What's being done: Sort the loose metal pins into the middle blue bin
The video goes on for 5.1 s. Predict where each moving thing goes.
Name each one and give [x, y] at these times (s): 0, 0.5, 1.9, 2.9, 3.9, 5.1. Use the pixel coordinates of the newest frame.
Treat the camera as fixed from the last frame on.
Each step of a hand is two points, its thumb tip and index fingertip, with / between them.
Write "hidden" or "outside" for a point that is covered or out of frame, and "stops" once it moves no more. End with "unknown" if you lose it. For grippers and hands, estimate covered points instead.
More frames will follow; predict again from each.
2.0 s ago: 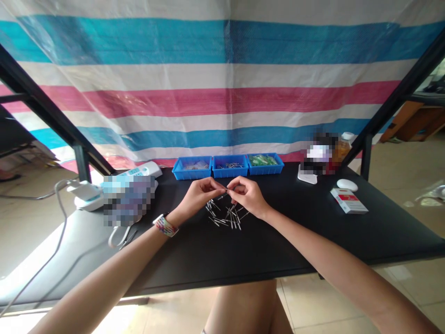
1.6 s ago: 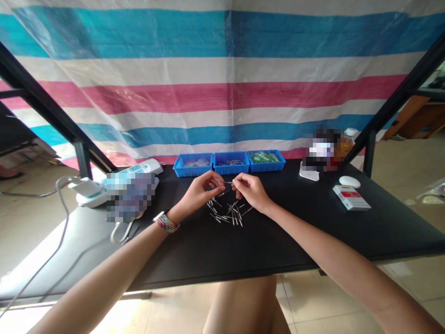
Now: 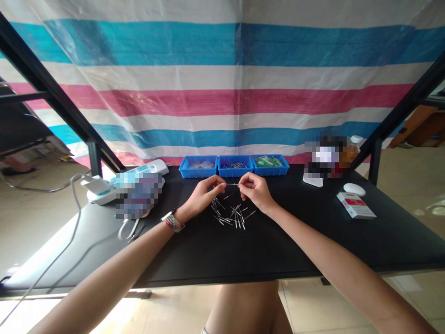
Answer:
thin metal pin: hidden [230, 197] [232, 187] [236, 165] hidden hidden
thin metal pin: hidden hidden hidden hidden [235, 200] [233, 187]
left hand: [227, 185]/[225, 190] [226, 199]/[229, 199] [232, 191]/[228, 187] [224, 182]/[223, 185] [228, 189]/[227, 192] [228, 189]/[227, 187]
right hand: [236, 185]/[242, 185] [248, 175]/[246, 177] [235, 187]/[239, 190] [243, 170]/[243, 169] [239, 198]/[239, 196] [235, 187]/[239, 188]

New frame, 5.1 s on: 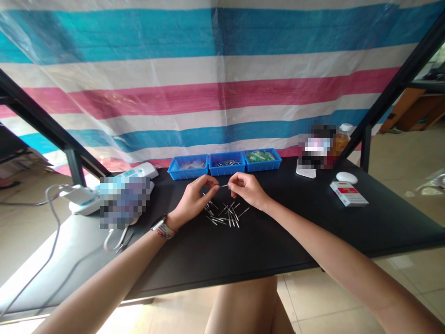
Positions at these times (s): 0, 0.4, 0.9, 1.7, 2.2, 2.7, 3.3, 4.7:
thin metal pin: hidden hidden hidden [230, 205] [230, 203] [227, 190] [222, 185] hidden
left hand: [219, 188]/[218, 186] [217, 186]/[216, 188] [218, 186]/[215, 191] [216, 186]/[218, 188] [217, 188]/[219, 189] [224, 197]/[224, 193] [217, 186]/[215, 193] [215, 184]/[216, 189]
right hand: [225, 186]/[230, 186] [225, 186]/[231, 185] [226, 189]/[231, 187] [233, 201]/[230, 200] [238, 202]/[235, 202] [229, 185]/[228, 182] [225, 188]/[229, 186] [241, 173]/[238, 173]

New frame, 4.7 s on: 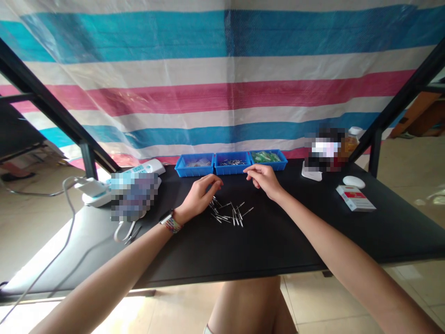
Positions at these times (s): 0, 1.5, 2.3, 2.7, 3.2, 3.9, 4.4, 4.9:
thin metal pin: [241, 205] [230, 184] [229, 186] hidden hidden hidden hidden hidden
thin metal pin: hidden hidden hidden hidden hidden [230, 195] [229, 187] [229, 182]
right hand: [246, 172]/[243, 173] [231, 186]/[236, 185] [231, 190]/[237, 187] [243, 165]/[243, 161] [228, 204]/[224, 201] [238, 197]/[231, 193] [231, 189]/[234, 184] [232, 182]/[237, 184]

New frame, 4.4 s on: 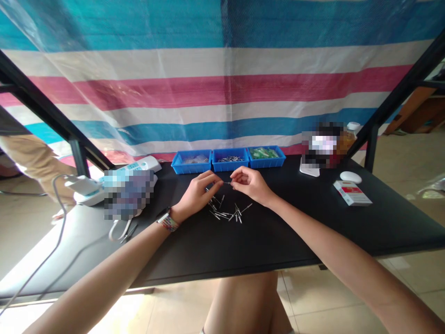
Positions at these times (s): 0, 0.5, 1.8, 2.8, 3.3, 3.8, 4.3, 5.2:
thin metal pin: [222, 199] [222, 199] [221, 200] [227, 182] [225, 181] hidden hidden hidden
thin metal pin: [246, 207] [246, 207] [246, 207] [246, 207] [246, 207] [246, 207] [247, 209] [226, 181]
right hand: [229, 186]/[233, 180] [231, 178]/[235, 181] [228, 198]/[220, 198] [229, 180]/[232, 179] [230, 181]/[234, 181] [242, 153]/[240, 164] [255, 215]/[252, 208] [231, 185]/[232, 182]

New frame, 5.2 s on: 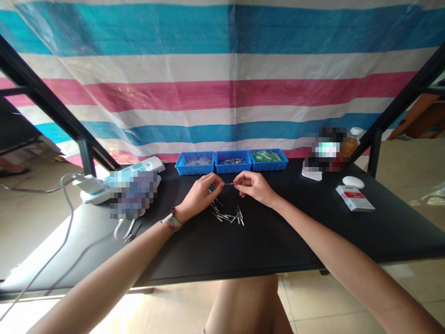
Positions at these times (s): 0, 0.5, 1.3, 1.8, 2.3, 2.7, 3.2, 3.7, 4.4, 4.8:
thin metal pin: hidden hidden hidden hidden hidden hidden [226, 185] [229, 183] [228, 182] [233, 163]
left hand: [223, 184]/[221, 188] [223, 184]/[222, 187] [225, 184]/[223, 191] [219, 180]/[220, 187] [209, 191]/[213, 191] [210, 191]/[211, 192] [221, 186]/[221, 187] [225, 187]/[224, 183] [223, 181]/[219, 187] [214, 179]/[215, 182]
right hand: [233, 187]/[235, 184] [233, 183]/[236, 185] [235, 185]/[238, 182] [236, 181]/[240, 181] [249, 169]/[246, 173] [238, 182]/[234, 185] [233, 189]/[232, 185] [233, 180]/[237, 184] [230, 186]/[236, 184] [239, 165]/[241, 165]

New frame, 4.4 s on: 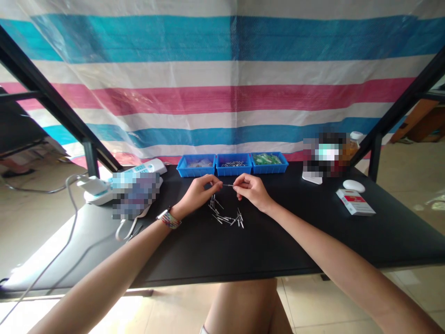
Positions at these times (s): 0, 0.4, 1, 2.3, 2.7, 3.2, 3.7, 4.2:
thin metal pin: [228, 185] [234, 166] hidden hidden hidden hidden hidden hidden
thin metal pin: hidden hidden hidden hidden [227, 184] [228, 184] [227, 187] [238, 168]
left hand: [223, 183]/[220, 190] [215, 181]/[216, 184] [216, 196]/[217, 197] [228, 199]/[231, 182] [223, 184]/[221, 180] [226, 185]/[220, 192] [225, 184]/[219, 193] [215, 185]/[215, 189]
right hand: [231, 189]/[236, 186] [239, 168]/[241, 168] [236, 180]/[238, 184] [226, 200]/[223, 199] [232, 184]/[233, 191] [232, 187]/[233, 184] [232, 191]/[235, 189] [242, 168]/[243, 172]

